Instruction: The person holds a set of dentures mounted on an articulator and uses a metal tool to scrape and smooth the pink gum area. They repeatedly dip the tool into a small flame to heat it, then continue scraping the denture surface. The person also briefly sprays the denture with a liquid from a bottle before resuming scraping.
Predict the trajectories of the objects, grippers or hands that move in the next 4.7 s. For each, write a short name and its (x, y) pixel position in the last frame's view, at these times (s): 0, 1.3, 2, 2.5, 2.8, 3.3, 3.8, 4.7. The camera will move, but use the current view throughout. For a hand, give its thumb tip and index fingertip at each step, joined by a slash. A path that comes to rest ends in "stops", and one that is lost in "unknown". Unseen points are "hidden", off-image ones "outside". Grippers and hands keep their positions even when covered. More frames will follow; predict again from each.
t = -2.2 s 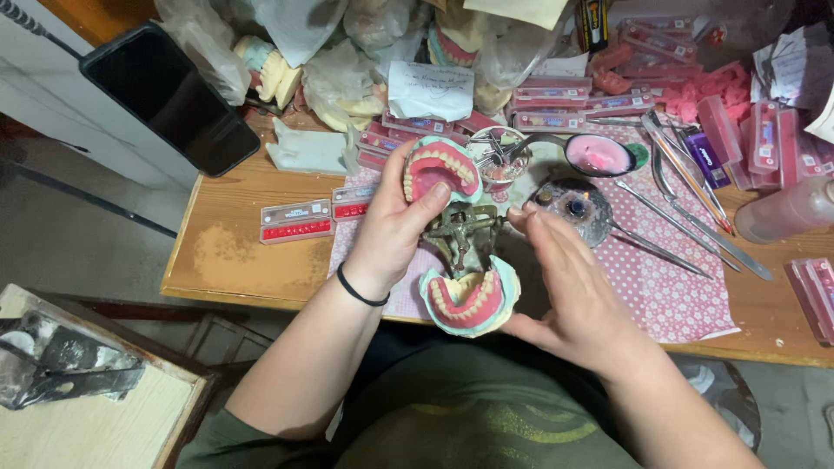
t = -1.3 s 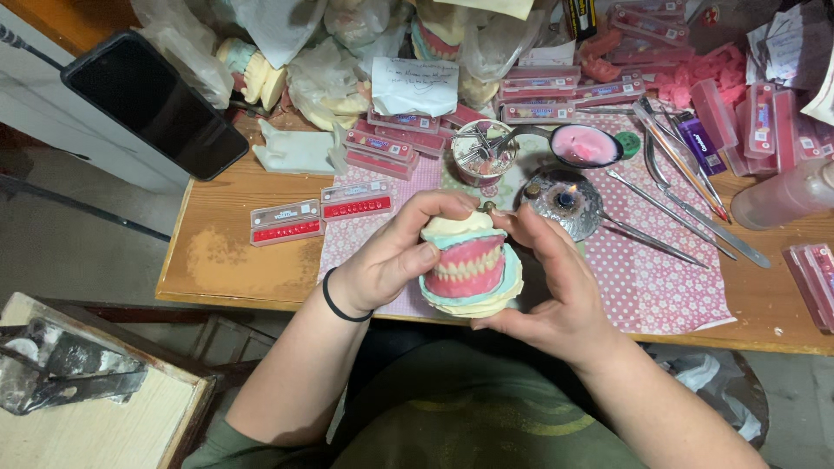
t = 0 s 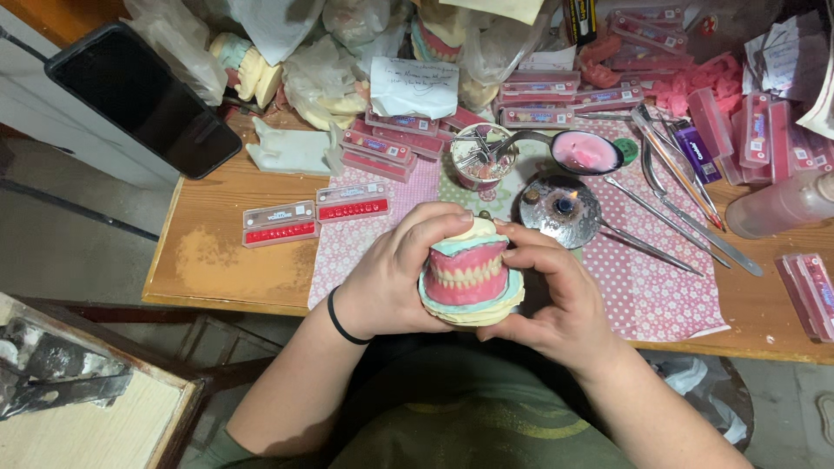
dentures on articulator: (469, 271) (484, 249) (484, 239) stops
plastic bottle with nozzle: (783, 206) (783, 206) (590, 274) (563, 263) (564, 261) (758, 217) (805, 209) (798, 205)
left hand: (480, 328)/(465, 223) (485, 319)/(459, 208) (497, 290)/(458, 222) (496, 289)/(464, 229) (496, 287)/(464, 229) (491, 308)/(438, 226) (498, 302)/(449, 216) (497, 299)/(448, 216)
right hand: (484, 338)/(508, 260) (802, 212)/outside (561, 313)/(617, 250) (532, 297)/(587, 245) (534, 293)/(589, 247) (722, 241)/(787, 196) (791, 227)/outside (666, 262)/(630, 257)

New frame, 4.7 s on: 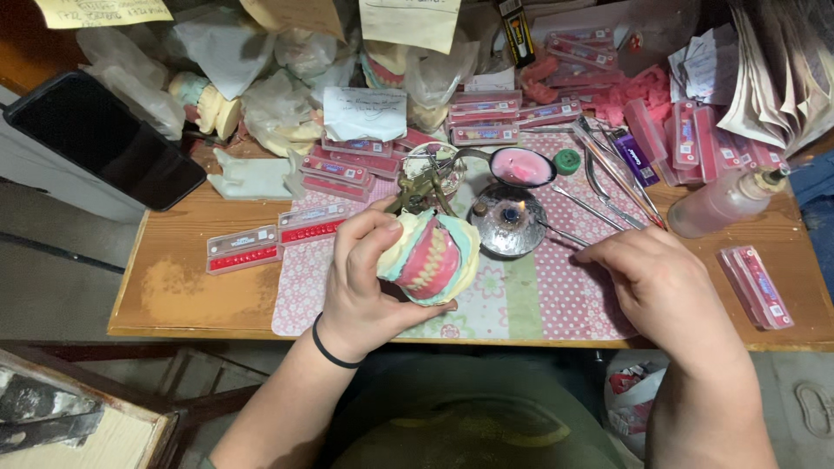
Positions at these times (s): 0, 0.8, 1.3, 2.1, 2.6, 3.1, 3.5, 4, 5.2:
metal wax spatula tool: (580, 242) (621, 224) (612, 217) (610, 196) (600, 216) (592, 218) (519, 245) (506, 255) (512, 300)
left hand: (453, 306)/(394, 229) (463, 307)/(407, 230) (463, 305)/(410, 229) (463, 308)/(410, 234) (461, 305)/(406, 232) (463, 305)/(403, 232) (462, 309)/(408, 232) (463, 308)/(414, 232) (460, 303)/(415, 233)
right hand: (612, 261)/(579, 258) (616, 228)/(582, 222) (611, 229)/(587, 222) (612, 212)/(599, 205) (615, 230)/(599, 224) (610, 230)/(597, 223) (578, 262)/(562, 255) (559, 280)/(547, 267) (558, 332)/(542, 313)

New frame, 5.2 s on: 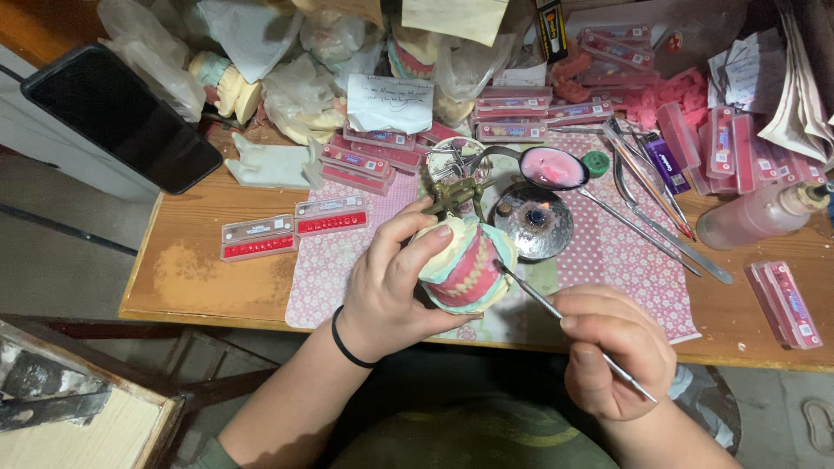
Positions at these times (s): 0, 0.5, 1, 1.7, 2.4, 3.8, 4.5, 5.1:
metal wax spatula tool: (573, 328) (639, 217) (629, 220) (622, 235) (569, 273) (633, 215) (612, 258) (568, 282)
right hand: (587, 348)/(569, 326) (661, 216)/(648, 211) (644, 217)/(631, 210) (646, 239)/(627, 231) (597, 288)/(578, 273) (657, 218)/(640, 212) (634, 258)/(617, 253) (593, 299)/(576, 285)

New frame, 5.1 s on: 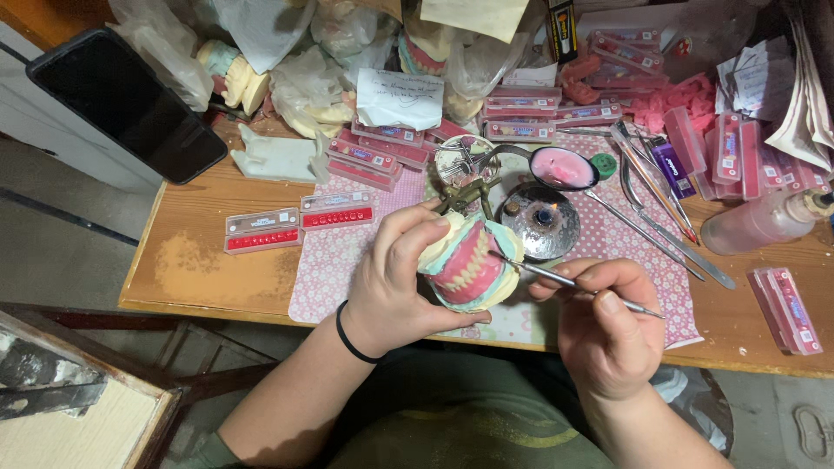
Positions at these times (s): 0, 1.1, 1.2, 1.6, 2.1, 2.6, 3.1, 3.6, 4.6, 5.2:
metal wax spatula tool: (576, 284) (577, 291) (582, 300) (567, 337) (546, 326) (543, 336) (650, 257) (640, 223) (626, 247) (567, 294)
right hand: (602, 302)/(585, 287) (591, 308)/(575, 288) (597, 319)/(578, 297) (580, 373)/(562, 335) (547, 367)/(538, 326) (536, 379)/(530, 332) (669, 252)/(643, 237) (669, 219)/(644, 215) (655, 247)/(630, 241) (602, 308)/(576, 295)

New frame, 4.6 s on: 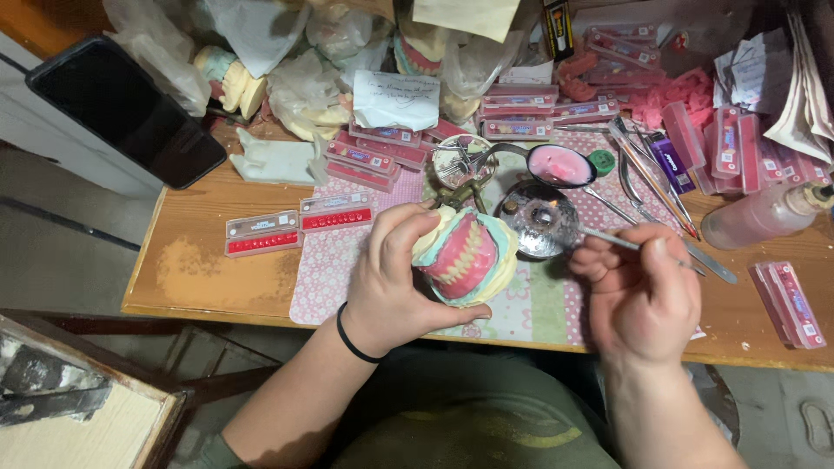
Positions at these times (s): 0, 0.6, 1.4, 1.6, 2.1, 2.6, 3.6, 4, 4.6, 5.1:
dentures on articulator: (465, 254) (466, 253) (465, 253) (465, 252) (465, 252) (457, 252) (443, 263) (445, 253) (437, 252) (440, 259)
metal wax spatula tool: (623, 244) (564, 292) (566, 309) (562, 312) (627, 256) (639, 238) (550, 262) (581, 268) (618, 225) (674, 233)
left hand: (489, 310)/(430, 219) (491, 312)/(431, 220) (491, 312)/(431, 220) (490, 312)/(430, 218) (489, 308)/(432, 216) (465, 290)/(424, 217) (423, 328)/(412, 213) (411, 289)/(409, 204) (379, 246)/(392, 202) (385, 238)/(404, 203)
right hand: (653, 243)/(628, 237) (599, 304)/(573, 292) (600, 325)/(574, 311) (592, 331)/(567, 316) (658, 273)/(639, 255) (649, 260)/(640, 226) (477, 329)/(540, 291) (499, 320)/(565, 284) (552, 253)/(612, 229) (628, 259)/(660, 224)

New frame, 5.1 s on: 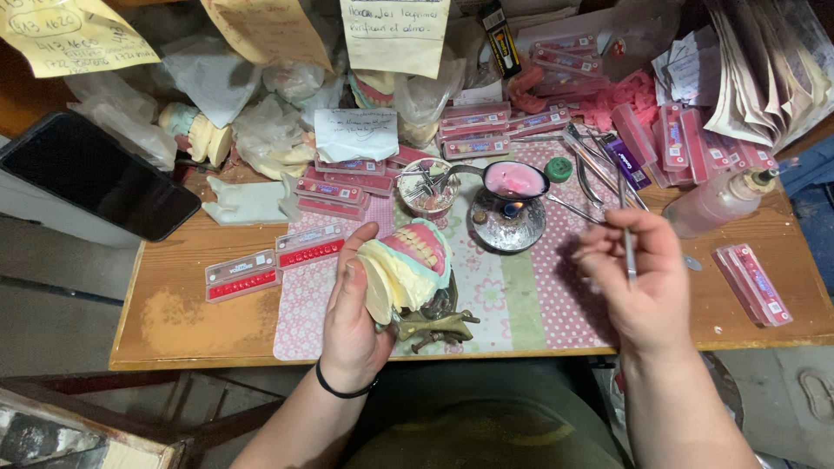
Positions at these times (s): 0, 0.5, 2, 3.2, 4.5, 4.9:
dentures on articulator: (409, 278) (418, 279) (435, 276) stops
metal wax spatula tool: (625, 228) (587, 227) (583, 222) (590, 203) (594, 210) (546, 271)
left hand: (352, 265)/(370, 228) (356, 256)/(380, 232) (377, 240)/(399, 223) (382, 243)/(401, 221) stops
right hand: (587, 257)/(612, 221) (585, 221)/(565, 214) (614, 218)/(580, 211) (615, 199)/(595, 198) (626, 210)/(603, 207) (576, 271)/(557, 266)

